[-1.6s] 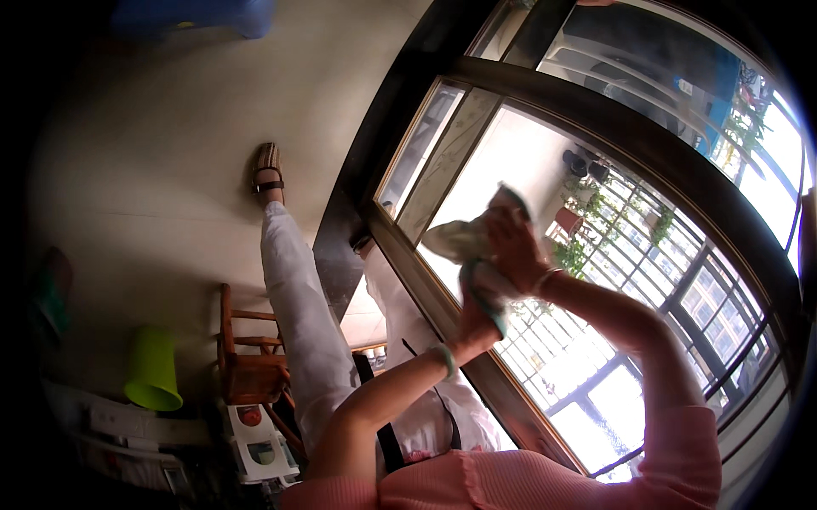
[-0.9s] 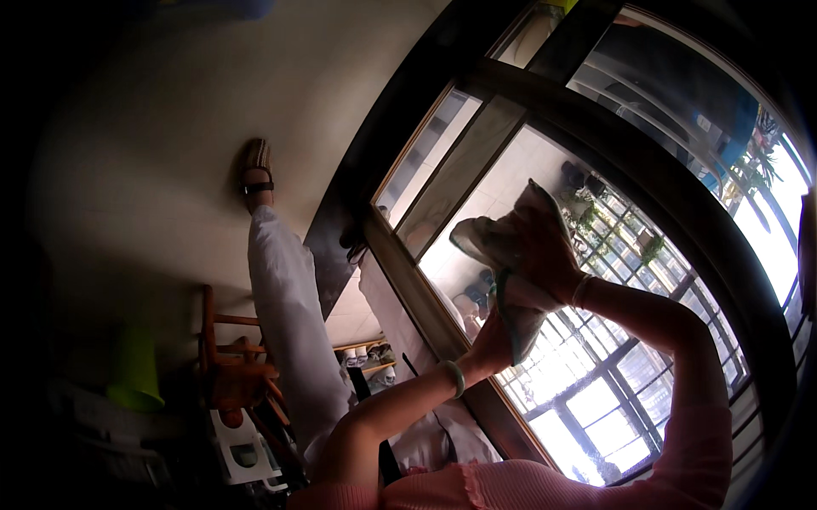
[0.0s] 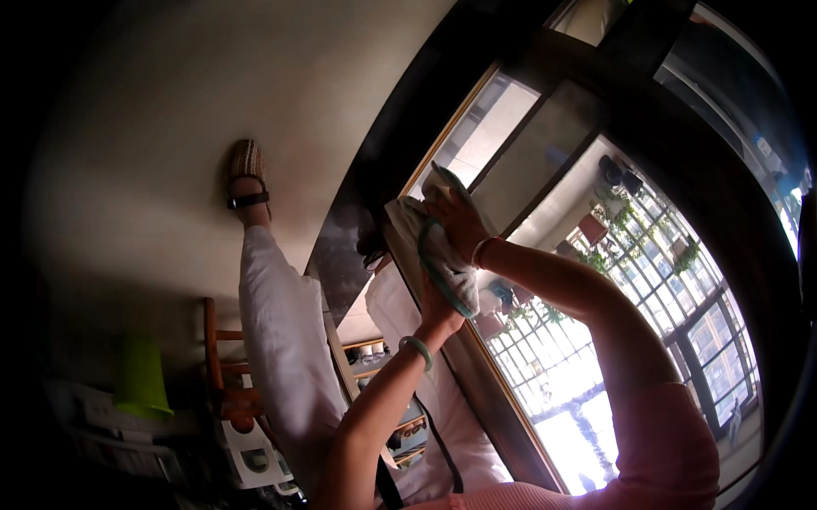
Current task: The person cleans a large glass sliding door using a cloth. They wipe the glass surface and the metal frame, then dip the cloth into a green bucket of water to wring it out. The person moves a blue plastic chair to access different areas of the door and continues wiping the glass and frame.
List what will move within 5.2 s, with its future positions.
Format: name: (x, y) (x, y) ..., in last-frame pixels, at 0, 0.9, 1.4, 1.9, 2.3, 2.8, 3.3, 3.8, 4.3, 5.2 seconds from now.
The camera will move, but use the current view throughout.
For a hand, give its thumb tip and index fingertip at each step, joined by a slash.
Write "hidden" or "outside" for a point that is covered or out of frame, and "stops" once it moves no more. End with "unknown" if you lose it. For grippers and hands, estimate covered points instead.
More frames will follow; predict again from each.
white cloth with green trim: (440, 242) (475, 218) (492, 307) (555, 308) (506, 332) (659, 261) (455, 267) (571, 164) (446, 246) (443, 142)
left hand: (476, 285)/(455, 258) (508, 273)/(494, 238) (511, 351)/(494, 311) (561, 363)/(566, 332) (525, 384)/(527, 354) (668, 309)/(666, 285) (486, 318)/(484, 301) (598, 226)/(582, 184) (486, 285)/(486, 273) (445, 195)/(444, 176)
right hand: (438, 226)/(428, 209) (491, 224)/(482, 187) (504, 301)/(489, 277) (554, 317)/(566, 275) (521, 331)/(516, 307) (660, 259)/(676, 221) (468, 256)/(458, 236) (577, 144)/(591, 113) (455, 233)/(445, 223) (434, 123)/(440, 104)

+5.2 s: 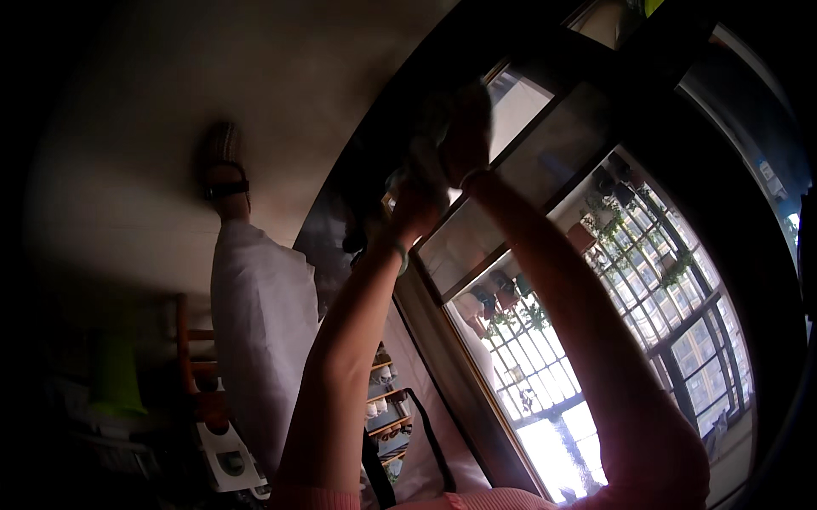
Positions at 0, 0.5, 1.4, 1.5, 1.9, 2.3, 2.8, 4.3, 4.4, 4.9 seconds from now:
white cloth with green trim: (440, 138) (495, 312) (491, 340) (488, 344) (535, 410) (627, 470) hidden outside outside hidden
left hand: (439, 196)/(439, 175) (514, 367)/(512, 348) (500, 403)/(508, 388) (498, 405)/(506, 390) (507, 432)/(529, 431) (585, 499)/(610, 480) (681, 495)/(691, 488) (650, 487)/(654, 473) outside/(626, 503) unknown
right hand: (434, 117)/(441, 96) (510, 331)/(484, 300) (493, 325)/(490, 299) (491, 328)/(488, 302) (552, 425)/(548, 405) (626, 484)/(654, 466) unknown

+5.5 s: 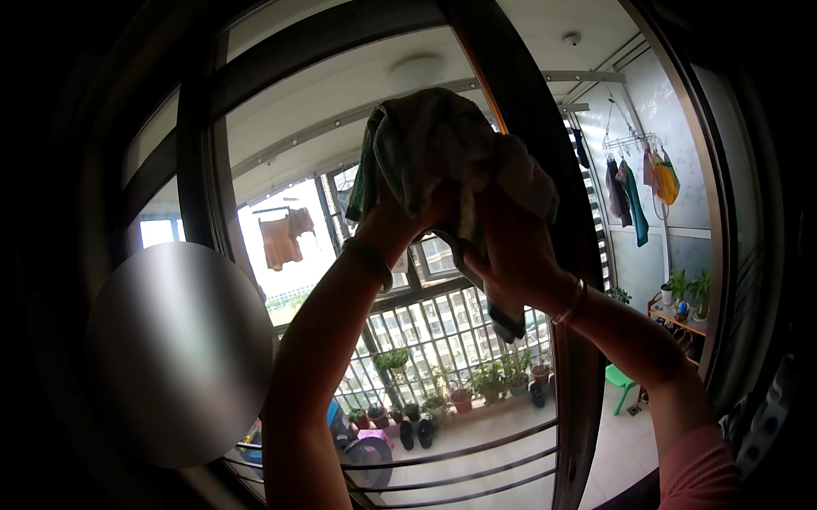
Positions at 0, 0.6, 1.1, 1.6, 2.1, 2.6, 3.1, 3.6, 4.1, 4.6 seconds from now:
white cloth with green trim: (449, 166) (383, 35) (422, 138) (469, 440) (397, 296) (315, 157) (409, 262) (448, 473) (357, 377) (348, 356)
left hand: (472, 165)/(467, 128) (374, 49)/(355, 23) (415, 164)/(383, 115) (462, 439)/(452, 412) (381, 319)/(362, 285) (296, 136)/(278, 108) (365, 191)/(346, 184) (441, 481)/(430, 460) (366, 387)/(351, 370) (322, 299)/(313, 280)
right hand: (467, 236)/(475, 179) (394, 40)/(398, 28) (437, 158)/(436, 116) (493, 448)/(487, 424) (429, 309)/(417, 286) (318, 97)/(310, 90) (399, 176)/(388, 161) (470, 467)/(462, 452) (376, 386)/(366, 370) (330, 289)/(330, 276)

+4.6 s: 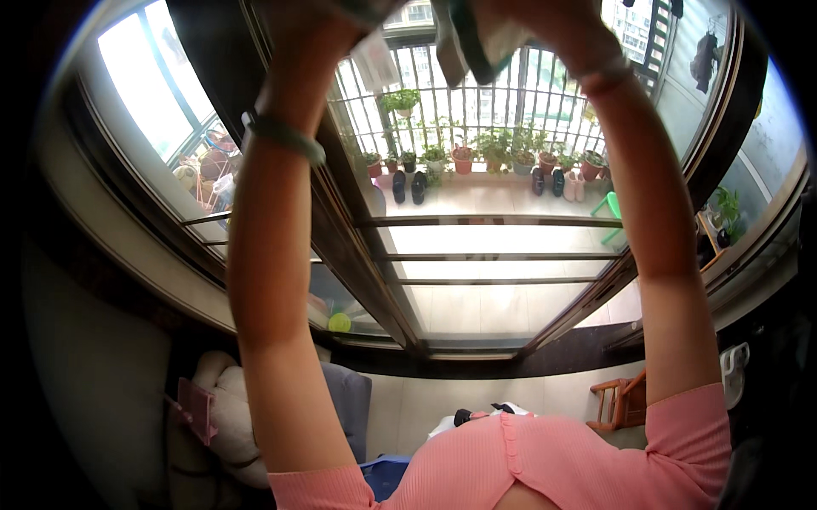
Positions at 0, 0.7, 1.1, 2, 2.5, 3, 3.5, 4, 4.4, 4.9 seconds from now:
white cloth with green trim: (453, 28) (469, 259) (601, 68) (674, 120) (635, 149) (694, 3) (680, 118) (619, 205) (720, 50) (577, 254)
left hand: outside (475, 261)/(462, 238) (582, 46)/(546, 5) (650, 73)/(682, 64) (636, 167)/(668, 150) unknown
right hand: outside (500, 263)/(500, 239) (650, 69)/(653, 42) (672, 127)/(690, 92) (633, 189)/(651, 156) unknown

